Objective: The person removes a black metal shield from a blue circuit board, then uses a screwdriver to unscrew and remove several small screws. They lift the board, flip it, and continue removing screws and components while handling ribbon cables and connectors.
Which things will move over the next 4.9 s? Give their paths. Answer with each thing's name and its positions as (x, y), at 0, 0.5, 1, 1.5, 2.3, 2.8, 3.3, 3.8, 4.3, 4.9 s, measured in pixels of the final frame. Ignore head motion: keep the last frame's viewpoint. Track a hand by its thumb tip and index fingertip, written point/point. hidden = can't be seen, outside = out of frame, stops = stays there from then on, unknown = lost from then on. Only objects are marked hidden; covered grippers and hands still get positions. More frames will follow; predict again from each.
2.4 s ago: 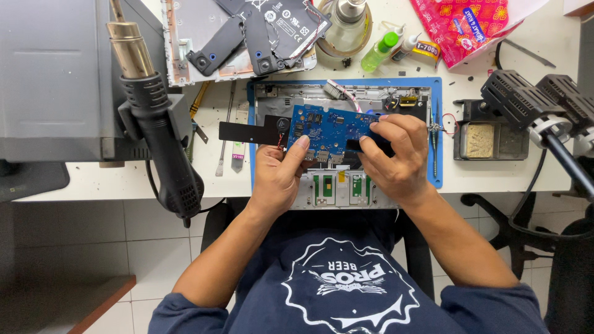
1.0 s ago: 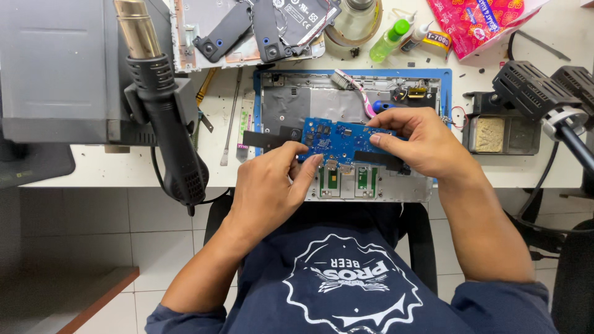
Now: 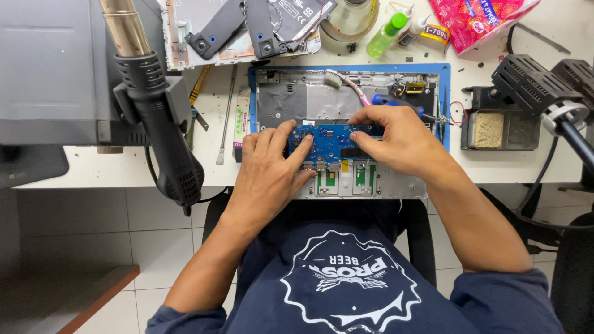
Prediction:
blue and black screwdriver: (405, 108) (405, 108) (405, 108) (405, 108) (405, 108) (413, 95) (412, 92) (397, 80) (203, 74) (179, 78)
left hand: (312, 172)/(310, 140) (310, 166)/(308, 140) (311, 166)/(308, 140) (308, 165)/(304, 141) (309, 169)/(305, 144) (319, 165)/(316, 137) (318, 163)/(315, 137) (322, 166)/(313, 140) (312, 177)/(306, 150) (304, 176)/(296, 152)
right hand: (356, 135)/(349, 125) (352, 133)/(347, 121) (350, 131)/(346, 119) (340, 153)/(341, 121) (341, 149)/(344, 122) (407, 111)/(405, 96) (411, 110)/(405, 96) (413, 106)/(424, 64) (278, 95)/(288, 31) (258, 91)/(250, 39)

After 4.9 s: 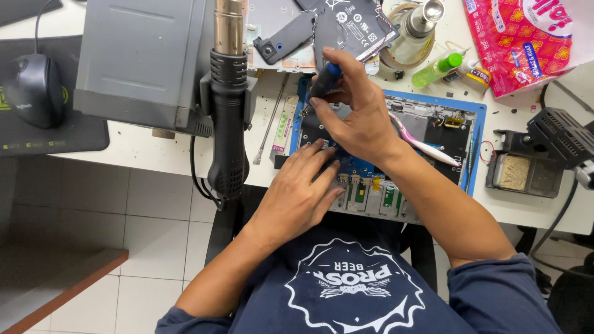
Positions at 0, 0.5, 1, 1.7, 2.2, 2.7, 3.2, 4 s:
blue and black screwdriver: (320, 87) (336, 85) (411, 103) (415, 109) (414, 109) (404, 123) (378, 132) (351, 141)
left hand: (341, 188)/(337, 164) (332, 171)/(326, 159) (338, 143)/(335, 139) (343, 147)/(343, 142) (341, 148)/(340, 142) (336, 168)/(329, 159) (335, 173)/(333, 160) (333, 176)/(332, 162)
right hand: (315, 101)/(325, 54) (328, 101)/(350, 49) (407, 111)/(454, 65) (408, 117)/(456, 73) (404, 117)/(456, 72) (390, 135)/(435, 98) (366, 143)/(394, 107) (349, 149)/(339, 126)

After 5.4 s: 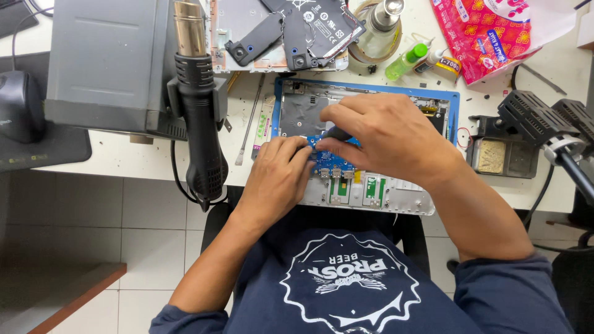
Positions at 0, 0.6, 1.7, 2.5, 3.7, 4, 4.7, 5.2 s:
blue and black screwdriver: (334, 135) (331, 133) (301, 102) (383, 105) (391, 110) (390, 111) (398, 117) (399, 117)
left hand: (311, 162)/(310, 150) (313, 167)/(308, 168) (311, 170)/(311, 163) (324, 138)/(325, 131) (331, 143)/(328, 139) (331, 145)/(328, 142) stops
right hand: (324, 140)/(327, 120) (319, 139)/(322, 119) (291, 108)/(291, 92) (383, 94)/(392, 83) (391, 99)/(404, 85) (390, 103)/(404, 86) (391, 116)/(407, 80) (392, 115)/(409, 80)

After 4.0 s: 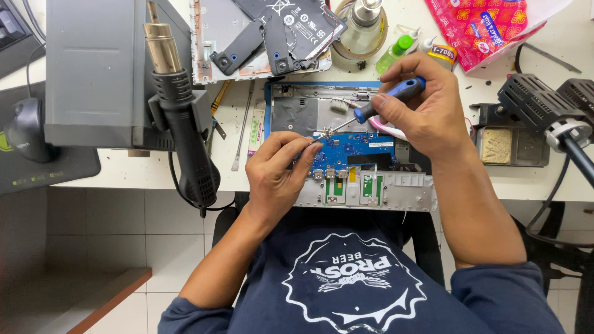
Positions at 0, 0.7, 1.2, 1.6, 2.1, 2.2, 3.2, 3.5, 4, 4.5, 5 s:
blue and black screwdriver: (374, 107) (379, 113) (381, 113) (386, 113) (417, 129) (421, 126) (415, 132) (409, 132) (396, 136) (390, 135) (391, 137)
left hand: (315, 146)/(313, 143) (318, 149)/(314, 143) (319, 148)/(316, 143) (330, 155)/(318, 139) (339, 179)/(332, 145) (334, 185)/(331, 144) (326, 181)/(327, 137) (326, 181)/(327, 137) (327, 181)/(324, 133) (329, 181)/(323, 135) (332, 182)/(325, 144)
right hand: (373, 99)/(386, 80) (372, 112)/(386, 75) (374, 112)/(388, 74) (379, 111)/(395, 74) (408, 129)/(425, 94) (411, 126)/(432, 89) (404, 132)/(418, 97) (398, 133)/(411, 101) (372, 142)/(390, 123) (382, 137)/(376, 119) (377, 140)/(381, 125)

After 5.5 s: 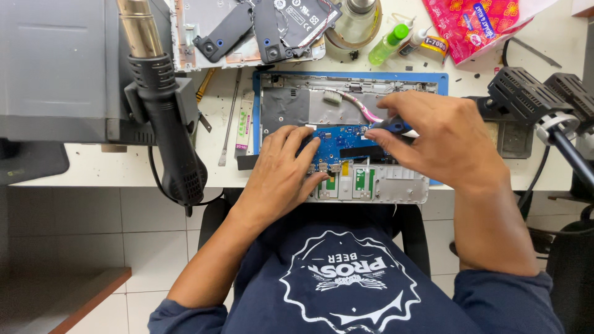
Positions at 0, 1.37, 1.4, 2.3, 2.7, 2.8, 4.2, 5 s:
blue and black screwdriver: (390, 126) (389, 124) (386, 125) (383, 130) (382, 130) (381, 129) (329, 104) (374, 111)
left hand: (324, 176)/(317, 139) (324, 176)/(318, 136) (324, 176)/(318, 136) (324, 176)/(317, 135) (320, 178)/(302, 117) (316, 176)/(298, 118) (283, 148)/(271, 136) (306, 140)/(310, 140)
right hand: (368, 131)/(383, 106) (369, 136)/(378, 99) (370, 139)/(377, 100) (371, 146)/(380, 114) (374, 141)/(370, 116) (367, 137)/(372, 107) (325, 99)/(334, 78) (372, 103)/(387, 83)

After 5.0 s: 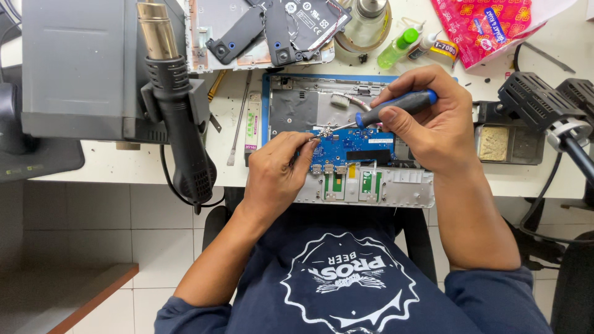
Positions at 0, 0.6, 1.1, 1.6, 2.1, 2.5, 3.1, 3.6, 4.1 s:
blue and black screwdriver: (381, 113) (384, 118) (384, 120) (392, 124) (369, 145) (364, 151) (340, 165) (341, 164) (335, 159)
left hand: (314, 141)/(317, 141) (316, 145)/(319, 144) (317, 147)/(319, 144) (320, 154)/(313, 137) (313, 174)/(311, 148) (313, 172)/(311, 142) (339, 163)/(330, 164) (331, 162)/(332, 160) (333, 167)/(331, 148)
right hand: (380, 105)/(394, 86) (380, 111)/(394, 93) (377, 118)/(394, 97) (388, 121)/(404, 98) (357, 145)/(361, 129) (354, 154)/(353, 139) (326, 178)/(342, 155) (331, 187)/(329, 153) (332, 168)/(341, 158)

